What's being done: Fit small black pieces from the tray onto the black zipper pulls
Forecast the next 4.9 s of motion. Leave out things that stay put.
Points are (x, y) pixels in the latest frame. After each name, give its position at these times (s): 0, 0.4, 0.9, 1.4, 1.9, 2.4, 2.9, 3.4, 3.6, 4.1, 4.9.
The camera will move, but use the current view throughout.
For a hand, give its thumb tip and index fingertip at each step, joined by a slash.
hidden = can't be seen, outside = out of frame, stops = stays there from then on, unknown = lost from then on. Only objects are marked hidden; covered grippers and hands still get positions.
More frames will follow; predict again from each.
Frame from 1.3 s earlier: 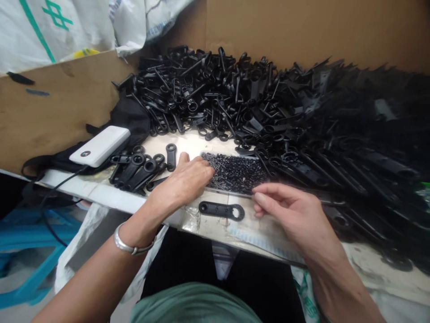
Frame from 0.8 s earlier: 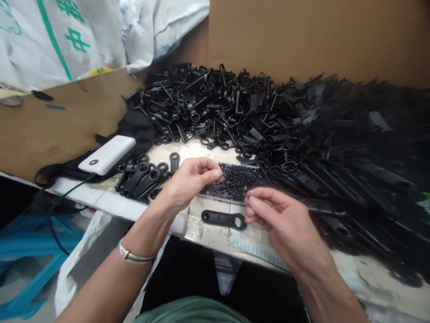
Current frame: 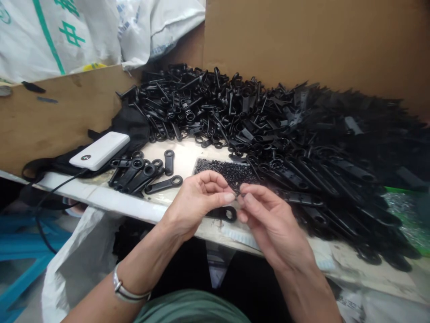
small black piece: (239, 195) (239, 198) (237, 199) (236, 197) (236, 194) (228, 188) (223, 186) (219, 184) (218, 184) (220, 188) (221, 189)
left hand: (239, 196)/(228, 187) (242, 203)/(230, 191) (241, 200)/(230, 196) (239, 198)/(231, 192) (233, 194)/(227, 187) (221, 191)/(227, 185) (222, 186)/(221, 179) (216, 184)/(215, 173) (213, 186)/(217, 174) (215, 185)/(216, 168) (219, 186)/(217, 176)
right hand: (244, 196)/(244, 190) (240, 198)/(242, 192) (241, 200)/(238, 201) (238, 200)/(237, 200) (240, 196)/(239, 191) (227, 188)/(227, 198) (220, 186)/(222, 190) (218, 184)/(218, 189) (219, 183)/(219, 192) (220, 185)/(222, 192) (222, 190)/(221, 191)

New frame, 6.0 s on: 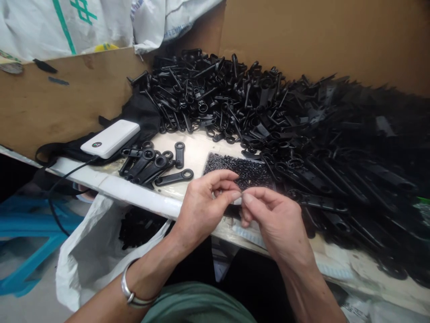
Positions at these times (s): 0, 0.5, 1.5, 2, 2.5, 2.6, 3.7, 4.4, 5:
small black piece: (242, 193) (258, 201) (280, 223) (285, 224) (287, 226) (287, 226) (277, 220) (280, 218) (274, 224)
left hand: (240, 192)/(240, 178) (239, 196)/(243, 177) (226, 212)/(232, 210) (228, 187)/(228, 192) (223, 178)/(223, 187) (223, 178)/(223, 187) (224, 171)/(224, 180) (278, 212)/(269, 205) (283, 227)/(268, 215)
right hand: (242, 194)/(241, 199) (263, 206)/(261, 205) (283, 228)/(280, 223) (288, 229)/(287, 220) (289, 232)/(288, 224) (290, 233)/(289, 223) (280, 226)/(277, 221) (279, 220)/(284, 212) (274, 224)/(272, 224)

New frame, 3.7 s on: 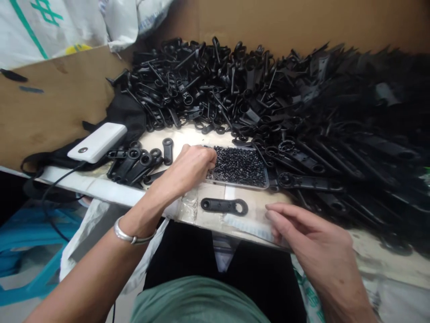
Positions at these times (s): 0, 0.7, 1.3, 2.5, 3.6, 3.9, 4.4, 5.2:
small black piece: (266, 207) (263, 204) (256, 211) (253, 209) (238, 206) hidden hidden hidden
left hand: (210, 163)/(210, 172) (258, 198)/(252, 192) (264, 213)/(251, 202) (225, 208)/(232, 202) (222, 211)/(227, 214) (221, 212)/(226, 215) (222, 213)/(227, 213) (218, 214)/(229, 221)
right hand: (269, 212)/(266, 208) (262, 207)/(267, 198) (258, 211)/(256, 211) (260, 211)/(255, 214) (244, 211)/(241, 217) (241, 213)/(241, 224) (240, 211)/(241, 222) (239, 208)/(252, 226)

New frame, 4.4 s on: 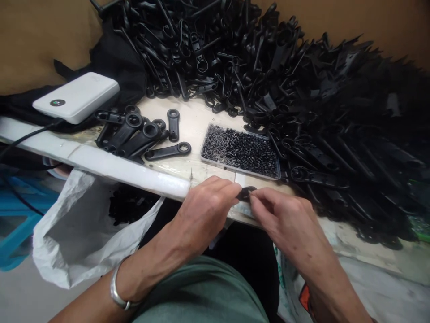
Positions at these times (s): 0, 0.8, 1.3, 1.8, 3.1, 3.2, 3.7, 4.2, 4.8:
black zipper pull: (240, 194) (235, 190) (238, 191) (236, 191) (239, 191) (242, 191) (253, 197) (252, 200) (248, 196)
left hand: (235, 199)/(240, 200) (231, 200)/(241, 208) (235, 205)/(242, 209) (235, 201)/(239, 211) (228, 200)/(245, 206) (226, 199)/(245, 205) (230, 205)/(264, 206) (239, 208)/(261, 204) (230, 205)/(256, 203)
right hand: (254, 199)/(254, 210) (254, 196)/(266, 214) (266, 201)/(258, 208) (265, 204)/(254, 215) (261, 195)/(261, 210) (268, 195)/(264, 207) (278, 199)/(265, 186) (274, 199)/(262, 188) (268, 196)/(262, 174)

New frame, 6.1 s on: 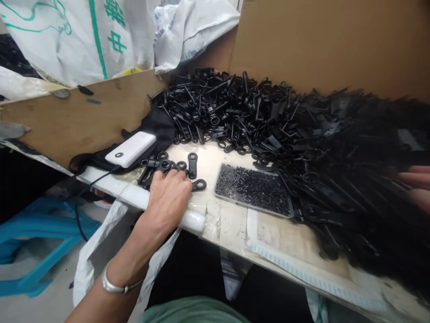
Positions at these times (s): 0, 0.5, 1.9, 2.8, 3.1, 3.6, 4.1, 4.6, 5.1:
black zipper pull: (192, 186) (222, 204) (249, 227) stops
small black piece: hidden hidden hidden hidden hidden (286, 199) (260, 190) (249, 189) (271, 203)
left hand: (189, 188)/(186, 195) (212, 197)/(210, 208) (239, 212)/(239, 214) (236, 189)/(238, 201) (242, 191)/(241, 202) (244, 188)/(247, 195) (250, 191)/(254, 189) (239, 187)/(242, 187) (271, 206)/(263, 198)

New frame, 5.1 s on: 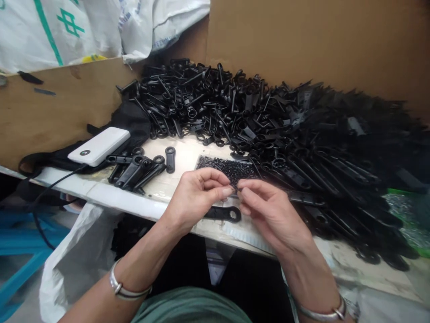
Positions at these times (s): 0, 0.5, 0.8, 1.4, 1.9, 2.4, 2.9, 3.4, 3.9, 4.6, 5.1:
small black piece: (237, 188) (242, 198) (238, 200) (236, 202) (249, 210) (236, 221) hidden hidden hidden hidden hidden
left hand: (237, 190)/(230, 184) (246, 201)/(238, 194) (244, 203)/(236, 197) (239, 205)/(234, 200) (222, 216)/(227, 203) (219, 222)/(226, 216) (216, 222)/(226, 219) (217, 221)/(226, 219) (214, 221)/(226, 220) (213, 224)/(229, 232) (207, 224)/(233, 225)
right hand: (242, 190)/(239, 186) (243, 201)/(243, 197) (240, 202)/(238, 202) (241, 208)/(236, 206) (253, 213)/(250, 214) (242, 222)/(238, 225) (240, 226)/(236, 234) (239, 222)/(237, 232) (240, 220)/(240, 231) (241, 222)/(245, 233) (253, 221)/(248, 212)

